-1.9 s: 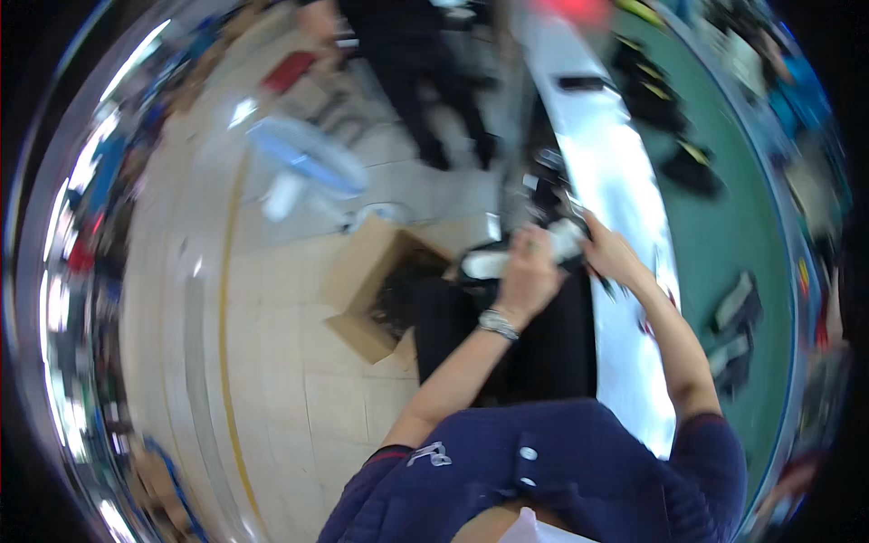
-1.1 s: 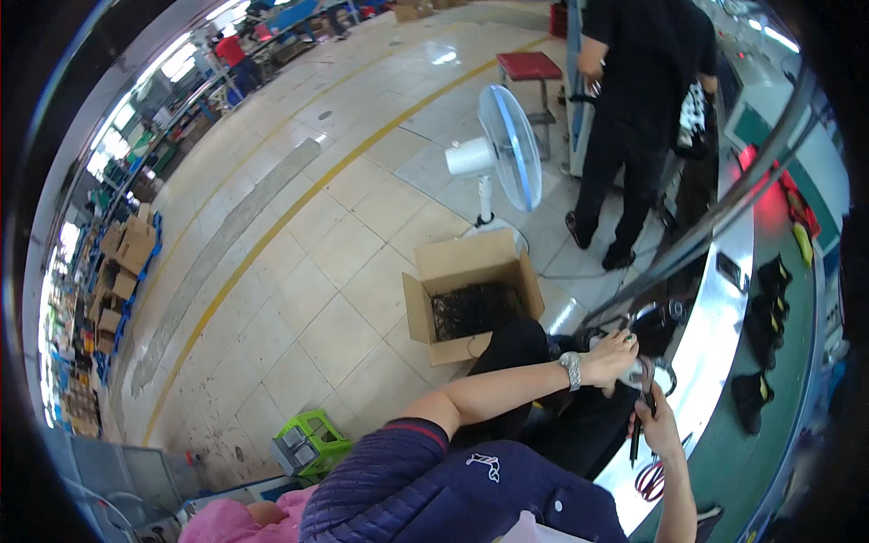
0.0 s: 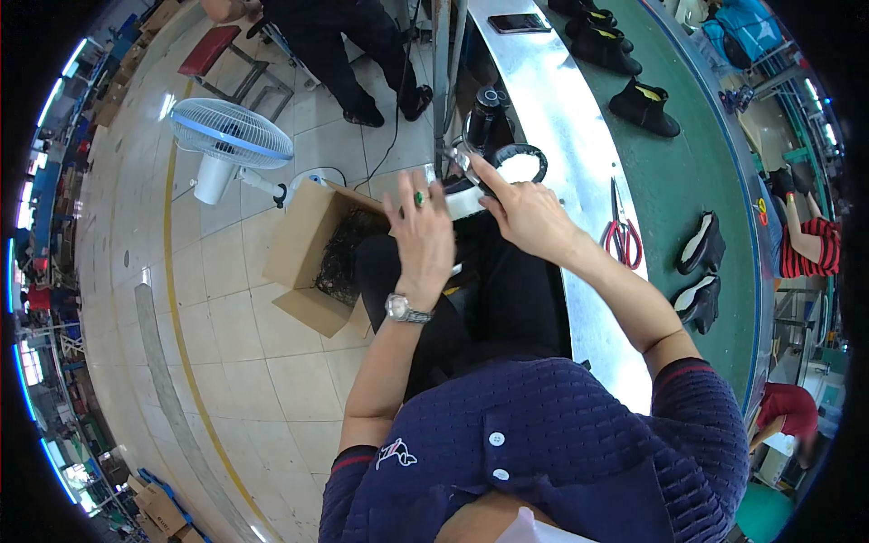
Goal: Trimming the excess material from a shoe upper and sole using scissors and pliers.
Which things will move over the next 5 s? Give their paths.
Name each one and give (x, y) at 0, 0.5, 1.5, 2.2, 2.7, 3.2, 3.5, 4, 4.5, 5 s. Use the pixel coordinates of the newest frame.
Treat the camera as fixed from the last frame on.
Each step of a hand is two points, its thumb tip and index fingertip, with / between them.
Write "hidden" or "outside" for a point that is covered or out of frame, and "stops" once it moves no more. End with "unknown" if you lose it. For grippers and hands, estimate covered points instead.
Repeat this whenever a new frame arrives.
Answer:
black shoe with white insole: (472, 194) (482, 188) (437, 229) (472, 252) (450, 266) (453, 257) (458, 258) (462, 260) (454, 247) (463, 250)
green-handled lasting pliers: (471, 172) (469, 178) (464, 261) (459, 286) (419, 220) (423, 244) (425, 263) (453, 314) (421, 284) (432, 304)
left hand: (453, 225)/(441, 180) (448, 226)/(430, 187) (384, 264)/(383, 268) (414, 261)/(425, 241) (426, 261)/(413, 234) (433, 277)/(414, 239) (430, 286)/(424, 254) (417, 295)/(419, 265) (436, 296)/(417, 263) (450, 319)/(447, 284)
right hand: (491, 207)/(479, 158) (481, 204)/(467, 162) (475, 285)/(448, 249) (481, 300)/(445, 276) (443, 228)/(401, 207) (449, 259)/(408, 233) (456, 279)/(419, 255) (493, 300)/(441, 309) (449, 284)/(394, 270) (463, 309)/(408, 293)

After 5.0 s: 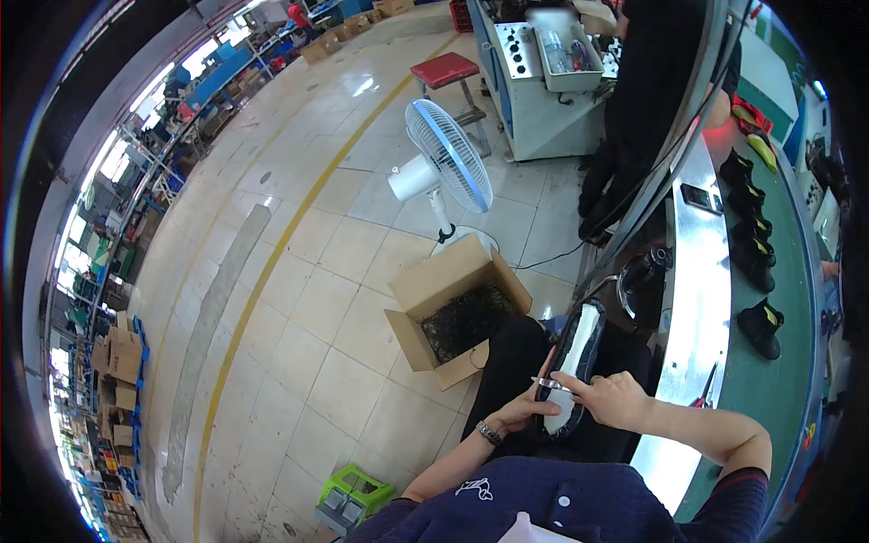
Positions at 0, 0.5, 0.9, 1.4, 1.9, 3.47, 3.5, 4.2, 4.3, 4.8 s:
black shoe with white insole: (572, 367) (569, 364) (567, 362) (565, 364) (580, 325) (756, 425) stops
black shoe with white insole: (760, 327) (760, 327) (760, 327) (760, 327) (760, 327) (757, 341) (759, 346) (693, 391) (669, 388) (556, 341)
green-handled lasting pliers: (557, 386) (551, 380) (563, 404) (632, 347) (680, 380) (699, 408) (699, 408) (699, 408) (699, 408) (669, 387)
left hand: (554, 407)/(563, 381) (551, 389)/(542, 363) (557, 423)/(559, 414) (576, 364)/(567, 338) (604, 396)/(597, 311) (614, 405)/(616, 381) (613, 408)/(615, 383) (627, 431)/(663, 357) (609, 427)/(635, 352) (544, 366)/(541, 339)
right hand: (580, 400)/(554, 366) (580, 398)/(552, 359) (580, 421)/(542, 399) (623, 371)/(634, 332) (661, 405)/(676, 379) (756, 325)/(759, 328) (761, 330)/(762, 332) (721, 344)/(709, 349) (699, 339)/(686, 336) (665, 401)/(683, 386)

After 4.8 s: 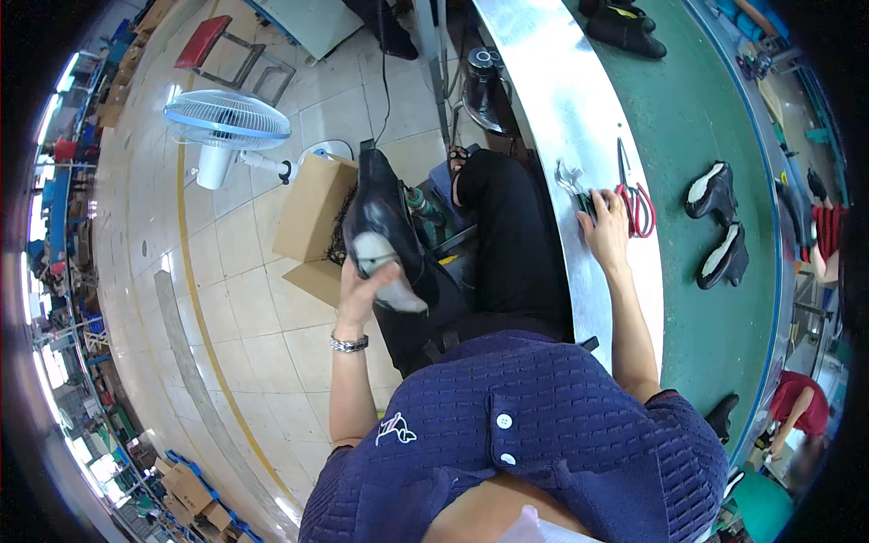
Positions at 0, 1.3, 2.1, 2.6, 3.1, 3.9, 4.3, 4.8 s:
black shoe with white insole: (384, 238) (430, 251) (428, 247) (427, 240) (441, 245) (430, 245) (429, 250) (425, 243)
green-handled lasting pliers: (578, 194) (443, 203) (394, 116) (389, 160) (544, 143) (564, 161) stops
red-handled scissors: (631, 200) (631, 200) (631, 200) (631, 200) (631, 200) (628, 202) (579, 230) (451, 266)
left hand: (394, 267)/(379, 238) (392, 190)/(388, 171) (388, 207)/(393, 174) (383, 198)/(386, 177) (394, 206)/(399, 166) (392, 203)/(401, 165) (389, 202)/(383, 167) (408, 223)/(372, 196)
right hand: (582, 213)/(594, 188) (435, 212)/(433, 176) (424, 176)/(404, 119) (427, 185)/(393, 134) (544, 157)/(550, 119) (629, 224)/(645, 213) (582, 231)/(569, 221) (471, 254)/(472, 306)

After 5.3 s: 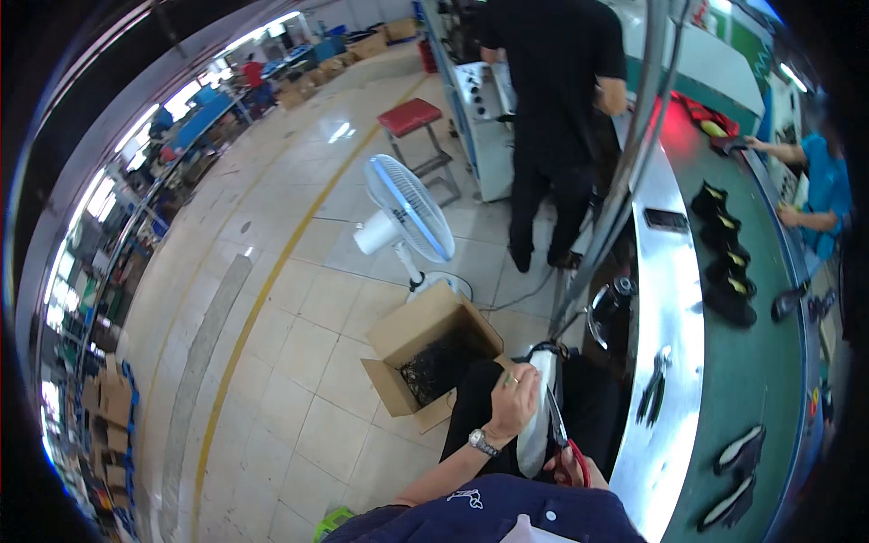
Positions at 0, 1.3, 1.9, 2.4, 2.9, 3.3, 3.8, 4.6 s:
black shoe with white insole: (540, 410) (593, 340) (588, 350) (589, 366) (589, 358) (581, 357) (582, 360) (591, 356)
green-handled lasting pliers: (654, 386) (668, 375) (641, 361) (633, 370) (660, 326) (643, 348) (636, 351) (617, 382)
red-handled scissors: (566, 445) (669, 451) stops
left hand: (540, 375)/(538, 372) (605, 325)/(595, 320) (590, 374)/(597, 316) (589, 387)/(602, 348) (592, 381)/(604, 346) (593, 379)/(600, 340) (598, 375)/(603, 344) (586, 343)/(588, 327)
right hand: (563, 449)/(550, 470) (660, 373)/(665, 361) (628, 367)/(622, 343) (631, 390)/(633, 361) (639, 354)/(647, 326) (638, 352)/(642, 325) (636, 359)/(641, 328) (617, 384)/(611, 362)

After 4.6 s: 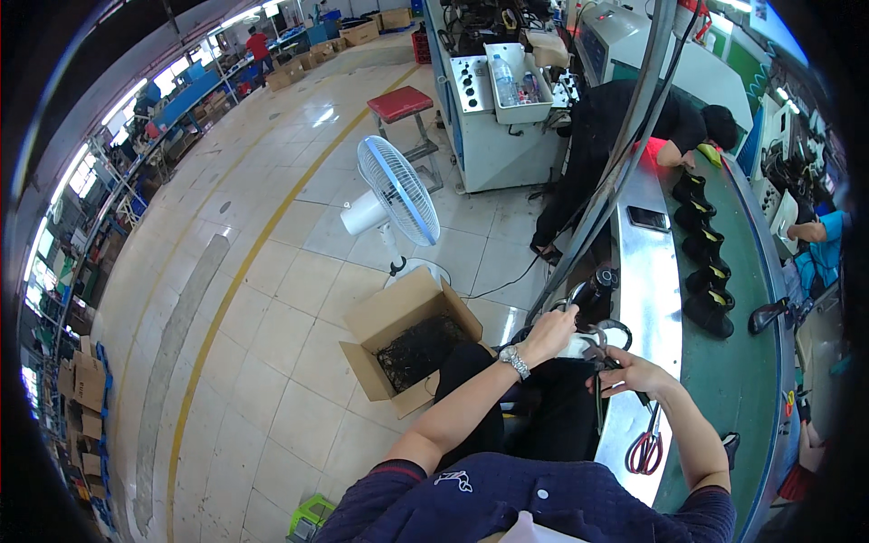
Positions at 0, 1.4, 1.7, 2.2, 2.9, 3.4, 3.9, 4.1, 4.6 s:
black shoe with white insole: (573, 343) (552, 344) (554, 344) (559, 341) (572, 341) (564, 335) (580, 332) (579, 344) (521, 380)
green-handled lasting pliers: (602, 367) (607, 327) (604, 323) (599, 313) (580, 330) (575, 313) (636, 342) (659, 346) (587, 345)
left hand: (569, 330)/(571, 315) (569, 355)/(572, 333) (571, 356)/(574, 340) (555, 356)/(559, 322) (557, 363)/(560, 333) (544, 361)/(533, 306) (590, 346)/(588, 315) (586, 362)/(590, 337) (528, 381)/(505, 357)
right hand: (600, 369)/(593, 350) (608, 343)/(612, 306) (607, 344)/(610, 307) (598, 336)/(606, 294) (583, 350)/(590, 315) (572, 345)/(578, 308) (626, 353)/(639, 326) (644, 349)/(659, 327) (584, 365)/(581, 333)

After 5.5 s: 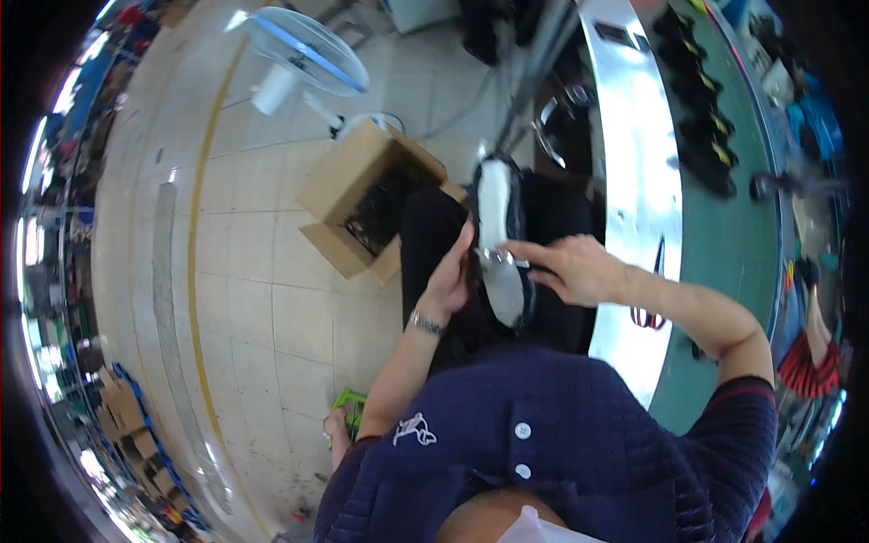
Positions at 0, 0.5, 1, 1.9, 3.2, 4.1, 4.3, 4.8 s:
black shoe with white insole: (501, 244) (512, 248) (510, 259) (525, 236) (499, 244) (500, 248) (506, 241) (592, 136)
green-handled lasting pliers: (508, 259) (502, 190) (501, 210) (519, 280) (468, 286) (570, 239) (634, 273) (638, 250)
left hand: (469, 227)/(493, 224) (504, 224)/(500, 201) (511, 244)/(495, 207) (493, 241)/(508, 225) (478, 278)/(478, 257) (499, 255)/(489, 226) (518, 240)/(497, 211) (592, 239)/(564, 117)
right hand: (538, 277)/(508, 246) (532, 208)/(501, 167) (527, 232)/(500, 188) (560, 274)/(513, 271) (506, 293)/(461, 256) (558, 272)/(560, 230) (619, 287)/(644, 264) (635, 272)/(650, 257)

